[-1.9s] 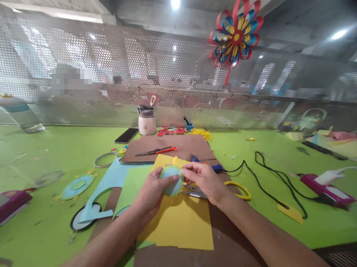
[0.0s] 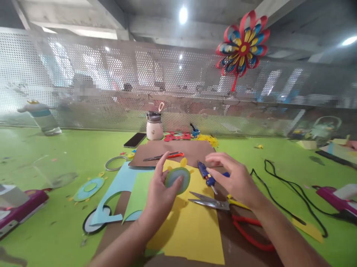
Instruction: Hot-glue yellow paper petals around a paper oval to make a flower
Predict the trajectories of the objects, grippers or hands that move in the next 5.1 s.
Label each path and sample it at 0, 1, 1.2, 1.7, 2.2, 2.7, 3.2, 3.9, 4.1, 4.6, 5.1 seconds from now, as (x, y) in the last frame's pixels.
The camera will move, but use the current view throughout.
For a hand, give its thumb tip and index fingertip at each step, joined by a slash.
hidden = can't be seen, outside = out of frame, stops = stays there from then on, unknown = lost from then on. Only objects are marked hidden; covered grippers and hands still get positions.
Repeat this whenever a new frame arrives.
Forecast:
blue and green paper oval with brown back: (178, 180) (174, 179) (174, 179) (177, 181) (183, 187) (190, 177) (187, 179) (172, 180) (175, 179) (187, 199) (188, 196)
left hand: (185, 176)/(168, 155) (178, 171)/(166, 159) (179, 172)/(166, 159) (182, 172)/(169, 159) (190, 178)/(179, 163) (188, 188)/(189, 167) (187, 187)/(195, 180) (177, 170)/(177, 170) (179, 170)/(181, 170) (198, 194)/(198, 198) (196, 192)/(198, 195)
right hand: (209, 170)/(204, 165) (193, 175)/(195, 180) (195, 171)/(197, 183) (196, 169)/(194, 174) (193, 175)/(193, 181) (198, 167)/(200, 173) (193, 172)/(194, 178) (196, 176)/(199, 181) (195, 172)/(196, 179) (194, 187)/(195, 194) (195, 185)/(197, 192)

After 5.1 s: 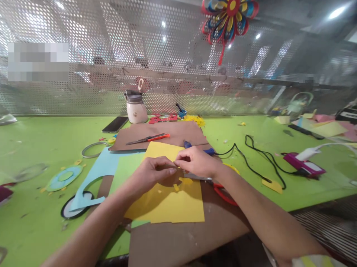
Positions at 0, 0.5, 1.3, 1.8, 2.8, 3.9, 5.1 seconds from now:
blue and green paper oval with brown back: (170, 174) (163, 168) (155, 159) (159, 162) (161, 165) stops
left hand: (177, 170)/(179, 172) (168, 160)/(169, 162) (156, 150)/(160, 150) (160, 152)/(165, 153) (165, 154)/(169, 157) stops
right hand: (177, 164)/(179, 170) (186, 143)/(187, 150) (201, 152)/(194, 147) (200, 157)/(193, 161) (197, 161)/(198, 169) (197, 161)/(202, 171) (196, 160)/(195, 167)

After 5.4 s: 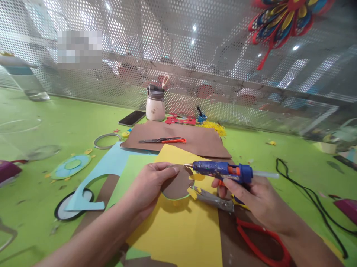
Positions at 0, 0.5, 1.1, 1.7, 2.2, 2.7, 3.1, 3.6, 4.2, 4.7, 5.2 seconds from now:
blue and green paper oval with brown back: (177, 182) (177, 181) (177, 181) (170, 170) (191, 200) (194, 244) (192, 244) (188, 199) (188, 204) (190, 202) (189, 201)
blue hot glue gun: (223, 172) (222, 173) (225, 163) (210, 159) (213, 157) stops
small yellow paper petal: hidden hidden hidden hidden hidden (210, 212) (209, 208) (208, 197) (208, 189) (210, 188) (205, 186)
left hand: (184, 168)/(189, 172) (183, 167)/(188, 169) (184, 167)/(187, 170) (174, 161)/(178, 161) (194, 185)/(197, 195) (201, 223)/(205, 228) (198, 220)/(207, 224) (199, 185)/(200, 192) (200, 186)/(200, 193) (202, 186)/(201, 192) (201, 186)/(198, 191)
right hand: (224, 183)/(218, 190) (224, 184)/(220, 193) (226, 174)/(221, 177) (216, 166)/(211, 158) (213, 179)/(205, 172) (212, 220)/(207, 213) (218, 211)/(216, 210) (218, 181)/(219, 185) (211, 181)/(210, 187) (209, 180)/(209, 182) (207, 183)/(209, 186)

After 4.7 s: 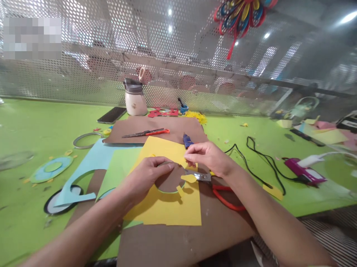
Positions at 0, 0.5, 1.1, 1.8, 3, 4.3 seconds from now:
right hand: (184, 158)/(185, 161) (182, 161)/(185, 164) (181, 163)/(183, 164) (181, 163)/(184, 165) (186, 149)/(186, 158) (182, 163)/(186, 165)

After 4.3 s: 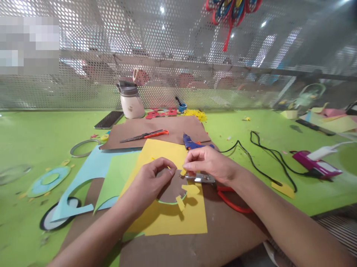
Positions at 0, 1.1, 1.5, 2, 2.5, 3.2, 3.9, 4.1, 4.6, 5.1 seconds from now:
blue and green paper oval with brown back: (171, 187) (173, 187) (173, 187) (173, 187) (165, 190) (163, 182) (169, 165) (165, 166) (163, 168) (162, 169)
small yellow paper petal: (184, 171) (181, 171) (181, 172) (181, 171) (180, 171) hidden hidden hidden (179, 155) (178, 156)
left hand: (178, 168)/(176, 172) (180, 169)/(177, 169) (181, 171)/(177, 169) (181, 170)/(176, 170) (176, 165)/(181, 156) (181, 179)/(183, 187) (171, 165)/(176, 163) (171, 161)/(175, 164) (170, 162)/(176, 159) (170, 163)/(176, 159)
right hand: (182, 168)/(187, 169) (179, 168)/(184, 170) (179, 169)/(184, 171) (180, 163)/(183, 167) (180, 179)/(173, 168) (177, 181)/(179, 178) (176, 164)/(182, 166) (173, 166)/(176, 167) (181, 154)/(176, 161) (179, 156)/(174, 161)

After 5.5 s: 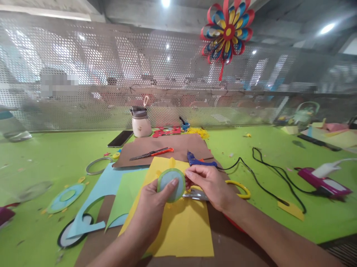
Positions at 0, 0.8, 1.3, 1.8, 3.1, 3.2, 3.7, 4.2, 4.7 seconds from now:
left hand: (178, 180)/(183, 177) (175, 178)/(180, 174) (173, 176)/(177, 172) (174, 176)/(178, 172) (174, 178)/(180, 176) (173, 178)/(180, 176) (173, 177)/(180, 178) (175, 178)/(181, 176) (178, 180)/(183, 179)
right hand: (186, 173)/(183, 179) (185, 174)/(179, 178) (183, 173)/(177, 176) (183, 173)/(176, 172) (182, 177)/(178, 177) (182, 177)/(177, 176) (182, 176)/(177, 174) (182, 172)/(177, 174) (182, 174)/(179, 177)

